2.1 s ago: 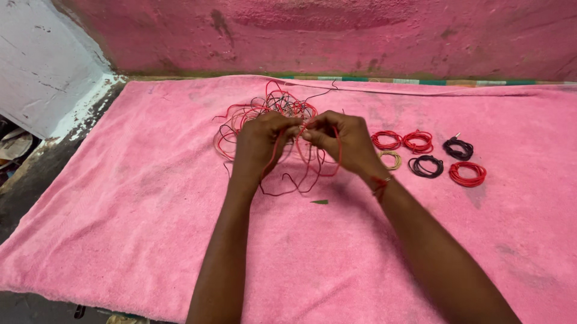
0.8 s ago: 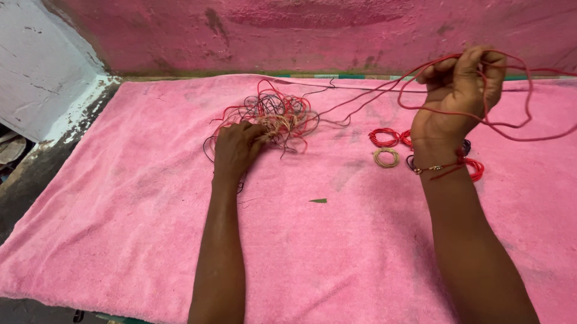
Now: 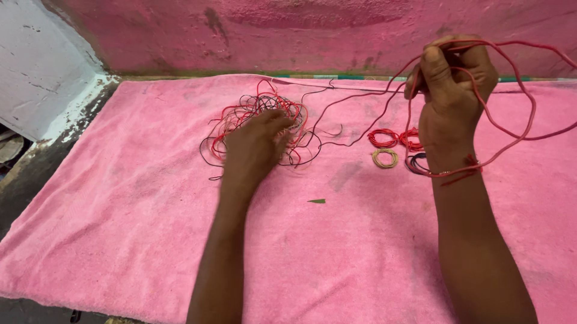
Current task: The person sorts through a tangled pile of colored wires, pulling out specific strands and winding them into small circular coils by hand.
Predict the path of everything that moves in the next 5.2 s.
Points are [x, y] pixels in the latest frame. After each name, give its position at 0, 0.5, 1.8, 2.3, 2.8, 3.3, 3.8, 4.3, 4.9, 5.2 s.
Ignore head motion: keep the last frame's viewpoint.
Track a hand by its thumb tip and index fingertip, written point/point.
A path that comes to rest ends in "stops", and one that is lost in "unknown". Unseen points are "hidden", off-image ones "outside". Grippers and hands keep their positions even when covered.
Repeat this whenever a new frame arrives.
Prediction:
dark red wire strand: [460, 76] [494, 64] [357, 127] [317, 153] [436, 95] [384, 137] [353, 183] [380, 164] [362, 176] [331, 163]
left hand: [291, 136]/[291, 120] [291, 146]/[300, 139] [290, 134]/[286, 134] [290, 140]/[286, 137] [281, 154]/[271, 144] [327, 147]/[335, 129] [310, 131]/[312, 150] [281, 112]/[293, 125] [324, 131]/[330, 147] [298, 122]/[312, 126]
right hand: [429, 50]/[431, 57] [525, 34]/[515, 47] [355, 102]/[349, 94] [332, 127]/[325, 125] [453, 46]/[447, 61] [392, 101]/[384, 105] [361, 164]/[356, 153] [423, 128]/[411, 116] [388, 140]/[377, 115] [316, 196]/[313, 185]

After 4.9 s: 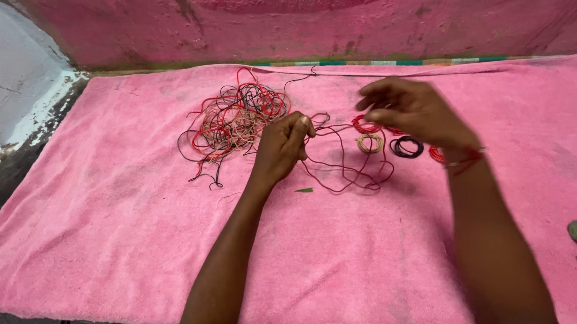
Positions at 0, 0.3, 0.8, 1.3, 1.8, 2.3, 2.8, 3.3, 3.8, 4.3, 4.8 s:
dark red wire strand: [344, 162] [313, 151] [331, 166] [325, 166] [323, 163] [322, 167] [321, 168] [320, 169] [332, 197] [336, 201] [338, 194]
left hand: [304, 119]/[311, 134] [276, 110]/[291, 113] [315, 150]/[328, 138] [321, 168]/[315, 180] [322, 175]/[330, 181] [298, 153]/[313, 144] [308, 159]/[315, 148] [299, 146]/[308, 134] [301, 126]/[308, 113] [307, 141]/[319, 135] [316, 157]/[327, 151]
right hand: [369, 123]/[356, 99] [300, 185]/[297, 174] [327, 126]/[322, 110] [334, 148]/[328, 152] [333, 145]/[329, 149] [314, 165]/[310, 158] [322, 164]/[315, 152] [313, 170]/[306, 162] [319, 173]/[318, 168] [322, 171]/[324, 172] [330, 138]/[334, 136]

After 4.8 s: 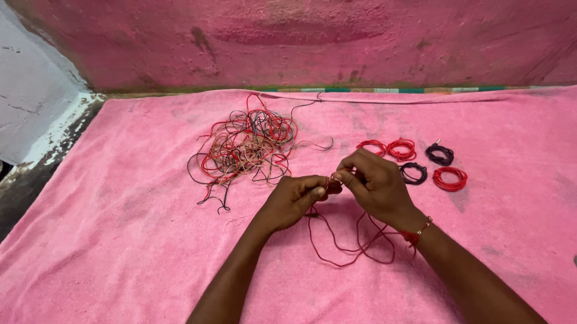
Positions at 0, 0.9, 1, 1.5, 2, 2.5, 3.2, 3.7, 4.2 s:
dark red wire strand: [347, 227] [349, 224] [347, 224] [321, 226] [326, 223] [334, 220] [312, 220] [317, 209] [343, 207]
left hand: [324, 190]/[336, 184] [329, 186]/[344, 187] [325, 182]/[340, 181] [274, 151]/[286, 146] [315, 173]/[323, 174] [339, 198]/[347, 202] [287, 153]/[300, 142] [304, 166]/[314, 156] [333, 191]/[346, 190]
right hand: [339, 173]/[343, 171] [338, 153]/[334, 155] [331, 157]/[324, 160] [309, 202]/[301, 187] [334, 176]/[333, 182] [343, 155]/[345, 155] [314, 194]/[307, 191] [332, 186]/[336, 190] [348, 153]/[351, 155]

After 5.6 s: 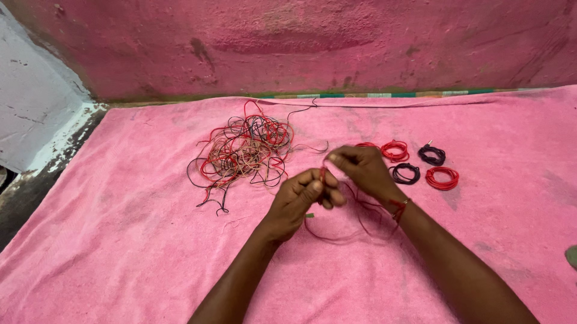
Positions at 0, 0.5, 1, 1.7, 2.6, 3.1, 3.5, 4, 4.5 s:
dark red wire strand: [338, 202] [310, 199] [321, 201] [335, 201] [312, 197] [328, 202] [340, 197] [310, 180] [289, 168]
left hand: [317, 181]/[333, 185] [282, 158]/[292, 143] [310, 174]/[319, 166] [331, 193]/[346, 190] [298, 166]/[299, 147] [313, 178]/[319, 161] [333, 204]/[341, 200] [293, 174]/[308, 173] [283, 156]/[289, 142]
right hand: [333, 157]/[328, 159] [313, 204]/[304, 191] [327, 192]/[332, 187] [341, 162]/[343, 158] [314, 205]/[299, 190] [333, 201]/[337, 194] [345, 179]/[347, 171] [330, 194]/[321, 183] [311, 212]/[311, 203]

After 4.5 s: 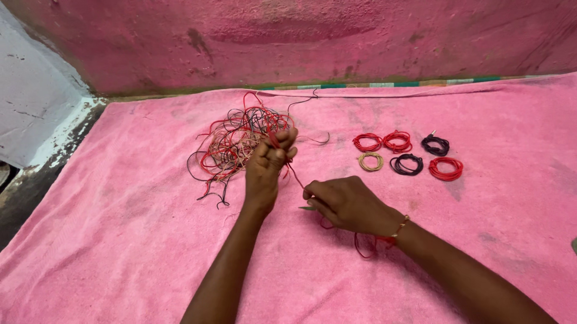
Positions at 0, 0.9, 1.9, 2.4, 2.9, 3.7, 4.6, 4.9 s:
dark red wire strand: [287, 160] [336, 183] [295, 158] [342, 181] [319, 176] [316, 173] [328, 174] [302, 164]
left hand: [281, 148]/[287, 134] [332, 191]/[346, 187] [297, 158]/[297, 135] [344, 193]/[354, 177] [316, 178]/[331, 162] [316, 177]/[325, 160] [325, 184]/[341, 180] [297, 160]/[309, 147]
right hand: [310, 204]/[310, 196] [335, 166]/[334, 166] [324, 192]/[333, 188] [349, 158]/[359, 154] [337, 176]/[326, 181] [333, 191]/[334, 190] [343, 165]/[337, 164] [324, 198]/[308, 185]

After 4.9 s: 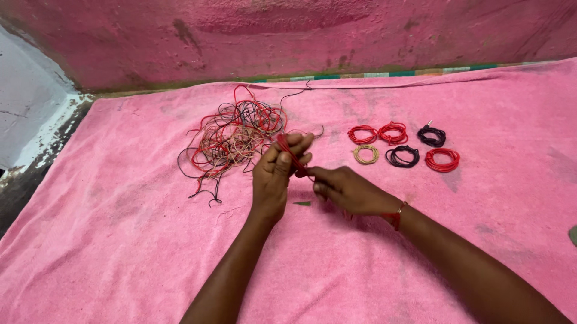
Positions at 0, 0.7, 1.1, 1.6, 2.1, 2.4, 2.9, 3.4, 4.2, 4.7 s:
dark red wire strand: [291, 155] [305, 154] [332, 176] [326, 175] [316, 162] stops
left hand: [285, 151]/[298, 137] [309, 161]/[312, 142] [336, 187]/[342, 182] [317, 179]/[328, 187] [305, 163]/[316, 173] [307, 164]/[318, 173] [303, 159]/[311, 152] [316, 163]/[318, 164] [314, 165]/[318, 164] [320, 168]/[321, 167]
right hand: [315, 189]/[298, 176] [340, 184]/[327, 179] [339, 153]/[346, 147] [330, 160]/[325, 164] [328, 173]/[319, 169] [321, 171]/[318, 168] [318, 169]/[319, 166] [320, 172]/[322, 167] [323, 168]/[332, 162] [326, 165]/[330, 160]

